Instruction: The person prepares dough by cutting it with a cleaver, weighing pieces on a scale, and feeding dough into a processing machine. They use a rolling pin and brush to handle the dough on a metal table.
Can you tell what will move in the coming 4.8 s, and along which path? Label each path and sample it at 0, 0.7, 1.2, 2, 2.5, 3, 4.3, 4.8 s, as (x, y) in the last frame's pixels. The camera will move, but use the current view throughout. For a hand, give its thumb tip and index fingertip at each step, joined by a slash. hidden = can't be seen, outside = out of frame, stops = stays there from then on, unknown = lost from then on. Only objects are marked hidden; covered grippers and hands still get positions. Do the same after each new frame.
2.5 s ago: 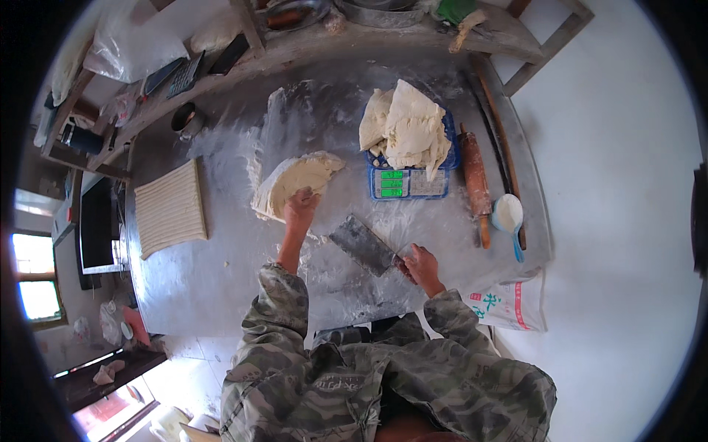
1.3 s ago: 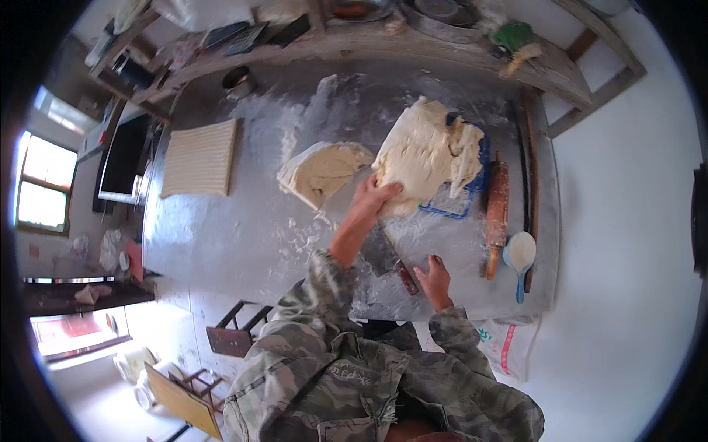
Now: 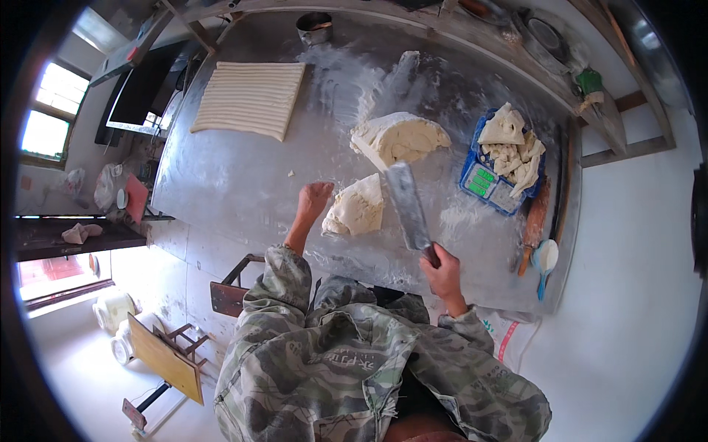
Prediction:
cleaver with wooden handle: (410, 212) (373, 209) (366, 210) (425, 236) (441, 228) (444, 225) (447, 232) (447, 232)
thick dough slab: (356, 207) (356, 207) (356, 207) (356, 207) (356, 207) (356, 207) (534, 133) (520, 137)
small dough slice: hidden hidden (368, 193) (379, 191) (362, 174) (420, 207) (410, 217) (410, 217)
left hand: (326, 186)/(325, 191) (351, 172)/(348, 183) (348, 177)/(344, 186) (387, 191)/(364, 180) (368, 179)/(354, 165) (419, 203)/(412, 185) (524, 151)/(540, 124) (522, 153)/(531, 125)
right hand: (420, 258)/(426, 251) (386, 242)/(393, 235) (378, 239)/(382, 233) (431, 272)/(433, 273) (451, 257)/(453, 254) (446, 237)/(451, 225) (469, 269)/(472, 261) (472, 274)/(476, 269)

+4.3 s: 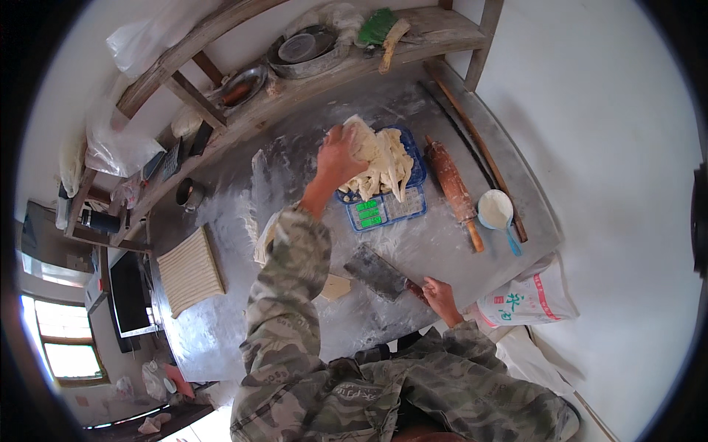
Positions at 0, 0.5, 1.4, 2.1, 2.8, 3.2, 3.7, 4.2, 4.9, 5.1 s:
large dough mound: (267, 238) (267, 238) (267, 238) (278, 236) (286, 228) (287, 185) (287, 160) (288, 150) stops
thick dough slab: (354, 141) (357, 152) (371, 156) stops
small dough slice: (335, 287) (335, 287) (335, 284) (272, 253) (269, 235) (260, 185) (247, 165) (235, 195) (235, 195) (266, 189)
left hand: (363, 164)/(354, 126) (371, 162)/(357, 131) (336, 293)/(336, 271) (297, 258)/(276, 247) (296, 247)/(272, 253) (297, 193)/(272, 202) (296, 168)/(272, 170) (248, 317)/(244, 318) (292, 228)/(290, 227) (317, 207)/(298, 202)
right hand: (424, 288)/(425, 278) (434, 289)/(436, 280) (417, 291)/(420, 282) (412, 288)/(414, 277) (303, 239)/(309, 236) (307, 194)/(309, 194) (325, 240)/(320, 224) (332, 236)/(325, 221) stops

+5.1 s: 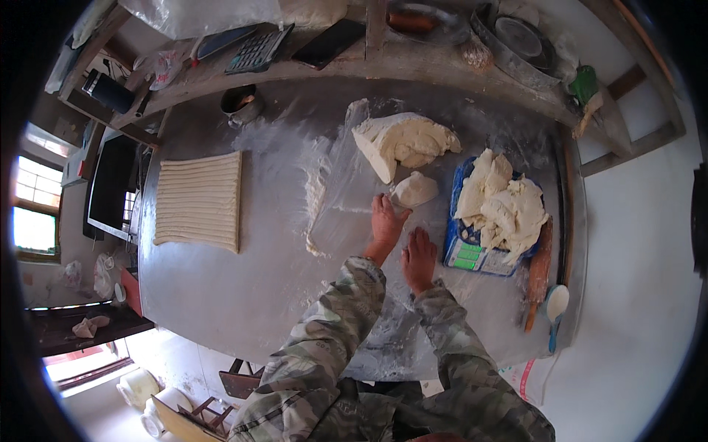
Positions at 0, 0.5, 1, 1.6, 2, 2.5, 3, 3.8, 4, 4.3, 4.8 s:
thick dough slab: (515, 211) (515, 211) (515, 211) (515, 211) (515, 211) (524, 205) (394, 345) outside outside outside outside
small dough slice: (415, 190) (423, 156) (427, 151) stops
left hand: (407, 210)/(388, 192) (403, 169)/(389, 164) (399, 169)/(392, 163) (409, 238)/(405, 232) (472, 230)/(464, 225) (506, 210)/(502, 211) (396, 345)/(397, 329) outside outside outside outside
right hand: (404, 252)/(412, 233) (402, 254)/(411, 236) (404, 254)/(411, 236) (413, 254)/(417, 240) (527, 268)/(533, 254) (535, 227)/(541, 210) (431, 328)/(430, 302) outside outside outside outside

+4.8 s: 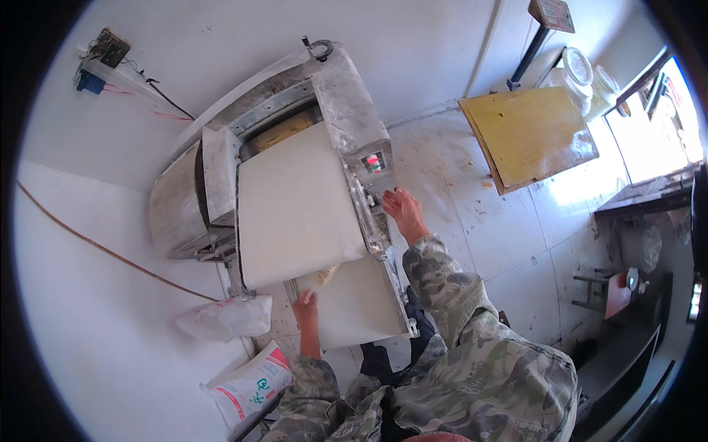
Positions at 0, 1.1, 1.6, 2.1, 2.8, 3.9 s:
left hand: (316, 294)/(312, 288) (331, 375)/(331, 370) outside outside outside outside/(297, 440)
right hand: (400, 190)/(393, 188) (456, 313)/(457, 316) (367, 340)/(371, 340) outside (296, 441)/(298, 435) (296, 430)/(297, 427)

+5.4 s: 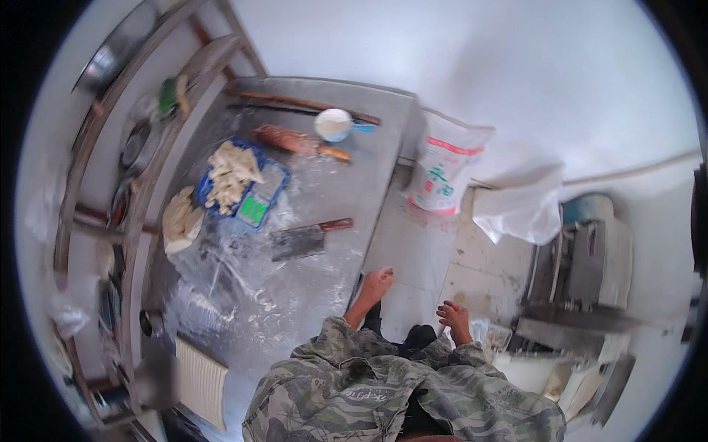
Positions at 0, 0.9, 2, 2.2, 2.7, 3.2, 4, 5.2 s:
pile of dough scraps: (232, 176) (232, 176) (235, 213) (267, 245) (367, 377) outside (497, 437) (509, 437)
blue plastic tray: (230, 178) (230, 178) (235, 217) (266, 252) (367, 380) outside (498, 438) (495, 423)
left hand: (391, 278)/(391, 270) (251, 225)/(254, 221) (253, 245)/(253, 244) (288, 285)/(288, 282) (411, 393)/(404, 387) (498, 425)/(488, 423) (512, 429)/(529, 419) (496, 437)/(505, 437)
right hand: (445, 306)/(443, 302) (264, 153)/(266, 154) (256, 171)/(248, 156) (277, 203)/(274, 212) (345, 338)/(343, 340) (420, 435)/(422, 431) (461, 438)/(463, 434) (470, 432)/(470, 429)

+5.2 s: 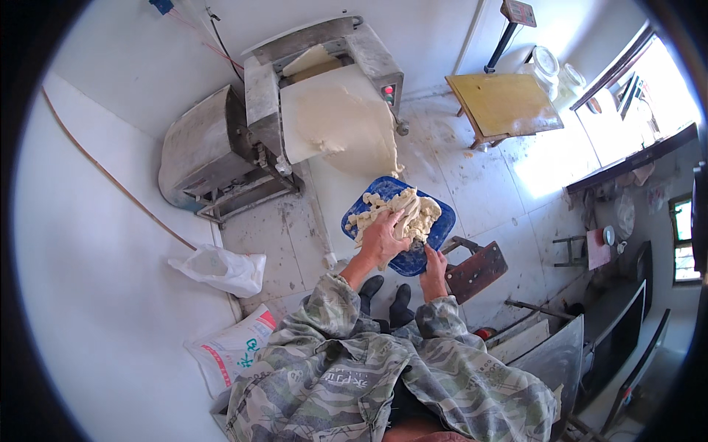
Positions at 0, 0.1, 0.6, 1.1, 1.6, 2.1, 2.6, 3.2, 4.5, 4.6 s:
thick dough slab: (352, 133) (352, 133) (352, 133) (352, 133) (352, 133) (352, 133) (326, 142) (331, 164) (295, 53) (295, 53)
pile of dough scraps: (396, 218) (392, 218) (395, 216) (375, 203) (361, 174) (344, 180) hidden hidden hidden hidden
blue plastic tray: (398, 225) (397, 227) (399, 227) (402, 224) (405, 220) (408, 221) (414, 224) stops
left hand: (408, 241)/(401, 211) (403, 238)/(398, 211) (398, 235)/(395, 217) (359, 198)/(358, 192) (353, 189)/(345, 185) (324, 197)/(328, 196) (321, 176)/(339, 173) (327, 181)/(314, 171) (328, 185)/(334, 186) (328, 184)/(334, 185)
right hand: (427, 245)/(425, 242) (425, 245)/(422, 242) (425, 245)/(423, 243) (424, 236)/(422, 233) (428, 235)/(427, 232) (435, 240)/(432, 237) (442, 246)/(440, 242) (444, 246)/(442, 241) stops

